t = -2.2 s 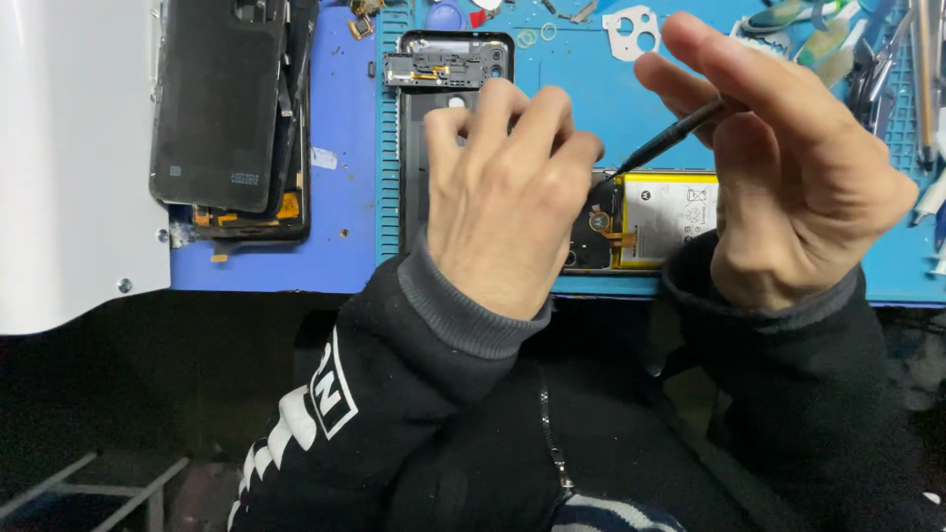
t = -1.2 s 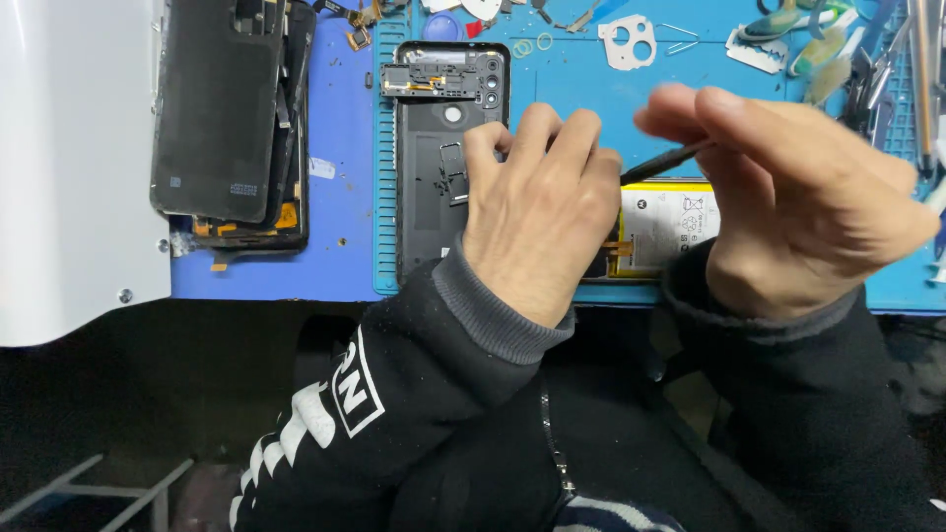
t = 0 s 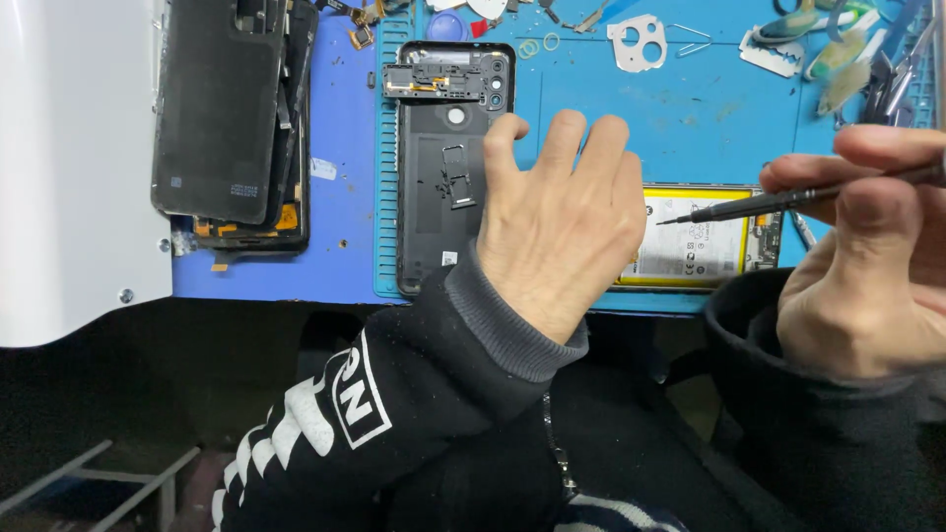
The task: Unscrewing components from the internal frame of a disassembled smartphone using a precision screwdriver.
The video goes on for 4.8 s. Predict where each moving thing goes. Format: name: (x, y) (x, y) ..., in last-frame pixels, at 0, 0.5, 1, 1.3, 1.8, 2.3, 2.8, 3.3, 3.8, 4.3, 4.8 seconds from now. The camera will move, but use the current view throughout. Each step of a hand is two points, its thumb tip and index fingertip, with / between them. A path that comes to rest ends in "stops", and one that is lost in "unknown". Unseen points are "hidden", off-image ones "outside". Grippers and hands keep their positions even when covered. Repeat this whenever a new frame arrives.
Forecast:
slim silver precision screwdriver: (806, 197) (817, 189) (802, 199) (742, 190) (731, 191) (738, 194) (736, 192) (746, 191) (721, 176) (719, 155) (860, 133)
left hand: (607, 184)/(602, 197) (599, 172)/(598, 172) (568, 258)/(548, 173) (586, 297)/(555, 183) (587, 289)/(553, 189) (590, 291)/(556, 190) (590, 295)/(556, 192) (590, 293)/(557, 191) (590, 292)/(556, 188) (591, 293)/(561, 188) (606, 293)/(633, 170)
right hand: (876, 185)/(863, 164) (872, 194)/(895, 153) (877, 230)/(840, 218) (912, 226)/(870, 216) (709, 168)/(703, 166) (668, 174)/(669, 169) (662, 174)/(665, 168) (661, 173)/(668, 165) (697, 160)/(711, 145) (797, 180)/(828, 155) (836, 162)/(890, 152)

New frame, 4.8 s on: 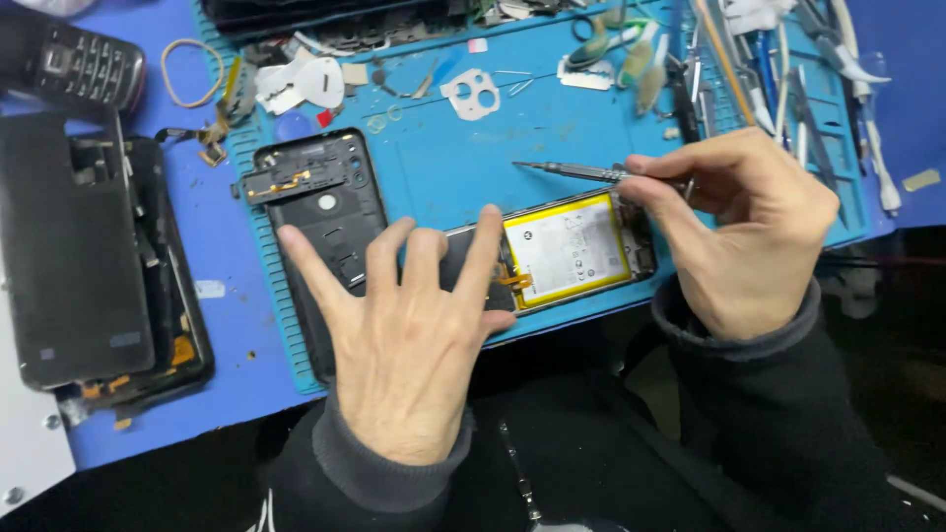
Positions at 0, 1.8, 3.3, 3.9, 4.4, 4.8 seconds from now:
slim silver precision screwdriver: (603, 174) (532, 186) (532, 186) (532, 186) (664, 98) (636, 134)
brown-handled screwdriver with gold collar: hidden (622, 177) (651, 123) (498, 244) (496, 229) (496, 229)
left hand: (504, 324)/(486, 213) (509, 319)/(447, 224) (295, 291)/(273, 261) (430, 317)/(408, 284) (397, 301)/(392, 267) (480, 328)/(452, 261)
right hand: (642, 166)/(675, 150) (721, 125)/(705, 89) (716, 117)/(710, 81) (605, 188)/(591, 160) (718, 123)/(712, 108) unknown

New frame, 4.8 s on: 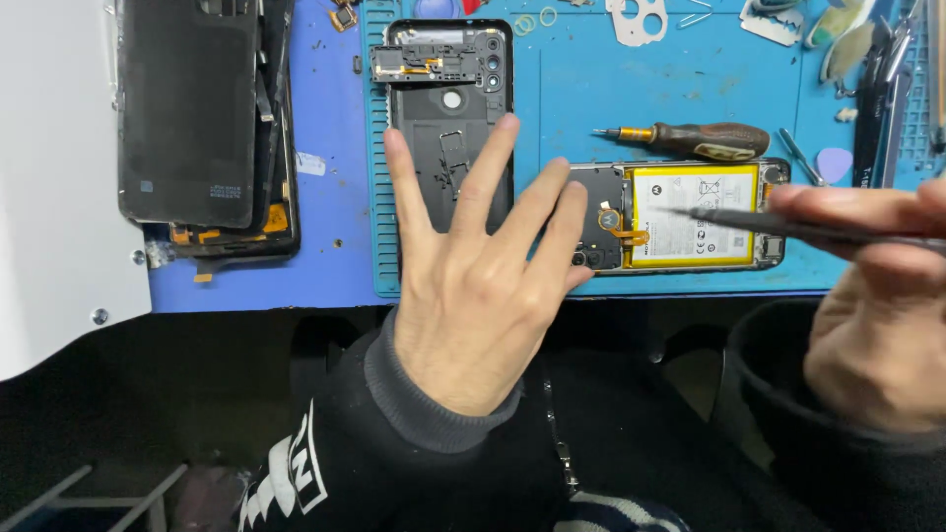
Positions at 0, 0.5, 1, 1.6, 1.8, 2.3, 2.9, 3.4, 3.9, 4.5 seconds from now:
slim silver precision screwdriver: (819, 104) (769, 181) (745, 192) (702, 224) (703, 217) (709, 185) (710, 185) (690, 187) (691, 201) (719, 185)
left hand: (579, 276)/(576, 193) (586, 243)/(597, 216) (594, 274)/(597, 217) (696, 202)/(652, 163) (635, 224)/(632, 166) (627, 277)/(592, 191) (597, 283)/(605, 227) (616, 302)/(627, 236) stops

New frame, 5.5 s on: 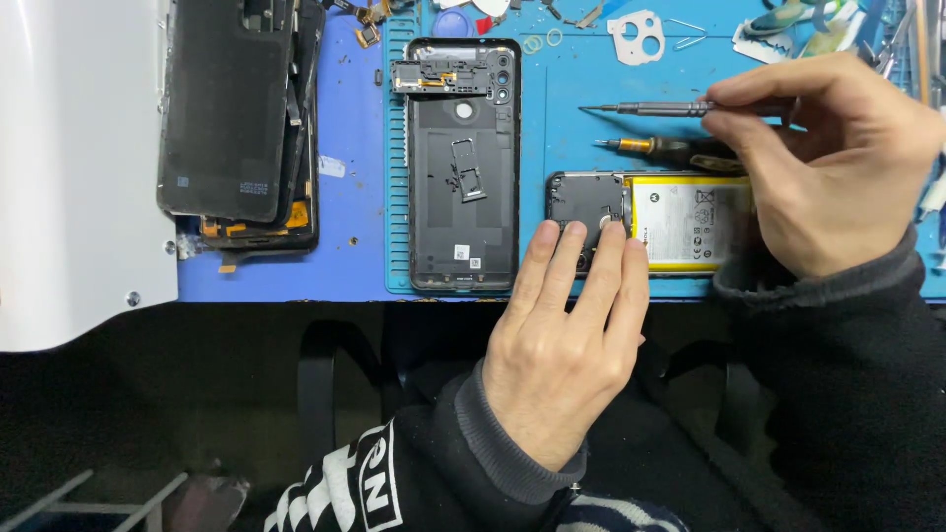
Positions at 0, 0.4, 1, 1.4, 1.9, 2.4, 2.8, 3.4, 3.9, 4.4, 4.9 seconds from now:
slim silver precision screwdriver: (680, 108) (668, 124) (668, 124) (668, 124) (668, 124) (668, 124) (668, 124) (668, 124) (699, 155) (739, 141) (767, 126)
brown-handled screwdriver with gold collar: (680, 151) (680, 147) (720, 188) (745, 214) (767, 214) (775, 220) (862, 167) (728, 108) (751, 51) stops
left hand: (622, 308)/(630, 241) (622, 303)/(630, 242) (623, 311)/(632, 238) (628, 324)/(635, 241) (607, 295)/(626, 239) (581, 222)/(596, 197) (468, 182)/(469, 165) (463, 211)/(456, 184) (515, 222)/(511, 190) (506, 224)/(548, 168) (543, 254)/(564, 209)
right hand: (737, 104)/(764, 78) (712, 146)/(712, 121) unknown

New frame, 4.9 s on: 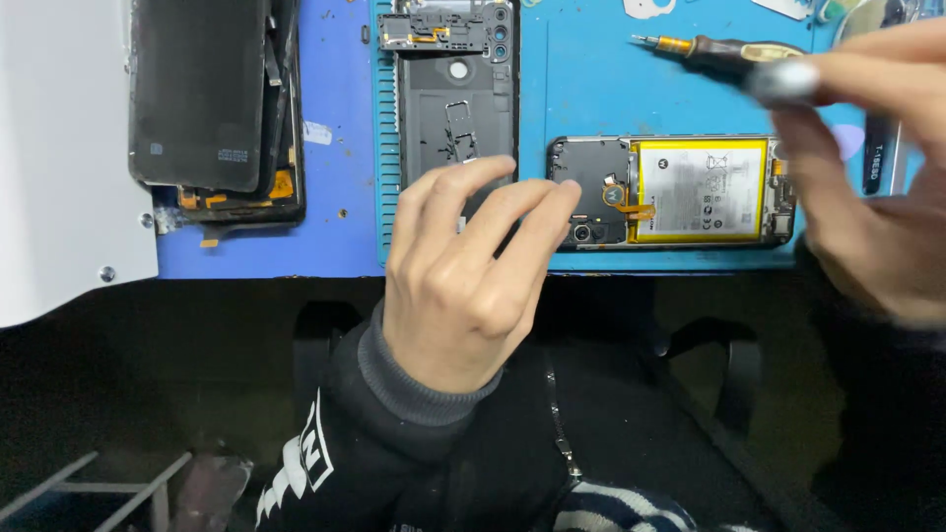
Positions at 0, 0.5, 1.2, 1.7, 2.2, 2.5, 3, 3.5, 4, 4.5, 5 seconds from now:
slim silver precision screwdriver: (791, 81) (777, 201) (717, 235) (714, 254) (680, 233) (757, 234) (717, 241) (722, 243) (698, 245) (888, 173) (685, 65)
left hand: (548, 230)/(570, 181) (569, 242)/(573, 196) (627, 254)/(641, 188) (684, 228)/(650, 186) (673, 229)/(650, 179) (611, 224)/(622, 208) (610, 217)/(627, 198) (614, 215)/(631, 188) (611, 218)/(621, 199) (617, 220)/(615, 213) (630, 211)/(618, 189)
right hand: (776, 144)/(759, 115) (767, 198)/(889, 156) (745, 261)/(772, 209) (700, 235)/(762, 225) (677, 224)/(730, 174) (710, 221)/(732, 161) (701, 221)/(738, 174) (713, 216)/(731, 175) (679, 243)/(713, 203) (863, 152)/outside (660, 91)/(628, 12)

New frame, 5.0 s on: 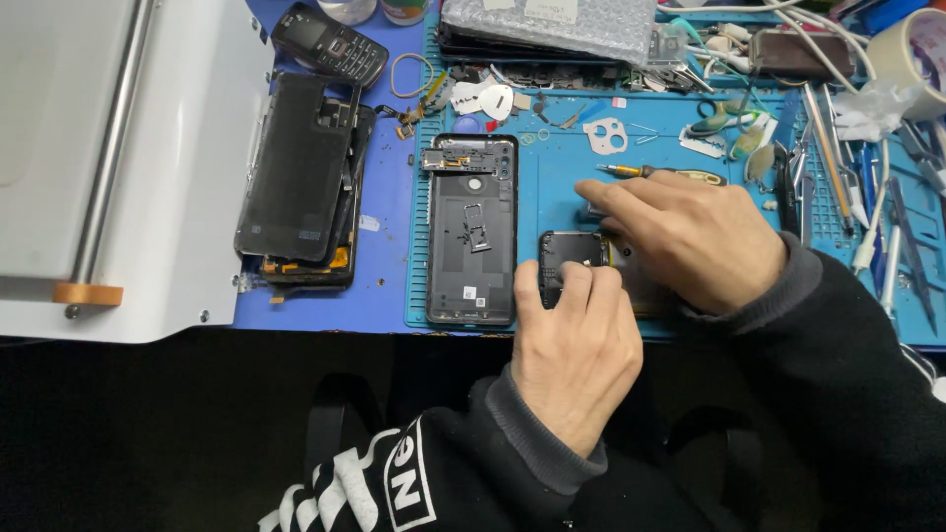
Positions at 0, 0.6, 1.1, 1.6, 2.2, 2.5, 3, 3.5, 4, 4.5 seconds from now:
slim silver precision screwdriver: (628, 214) (627, 248) (627, 248) (627, 248) (627, 248) (627, 248) (627, 248) (627, 248) (610, 249) (669, 266)
brown-handled screwdriver with gold collar: (662, 174) (687, 191) (684, 327) (675, 330) (665, 327) (666, 327) (672, 307) (673, 233) (631, 229) (631, 229)
left hand: (607, 310)/(597, 294) (579, 305)/(578, 309) (528, 322)/(544, 299) (560, 324)/(566, 303) (569, 343)/(570, 303) (570, 342)/(569, 304) (544, 312)/(548, 304) (460, 275)/(460, 255) (464, 281)/(463, 256) (504, 308)/(514, 278)
right hand: (620, 229)/(592, 183) (689, 238)/(677, 206) (706, 349)/(683, 311) (702, 355)/(674, 317) (692, 352)/(666, 315) (694, 350)/(670, 316) (705, 328)/(689, 290) (703, 250)/(704, 229) (651, 252)/(643, 241) (717, 290)/(716, 261)

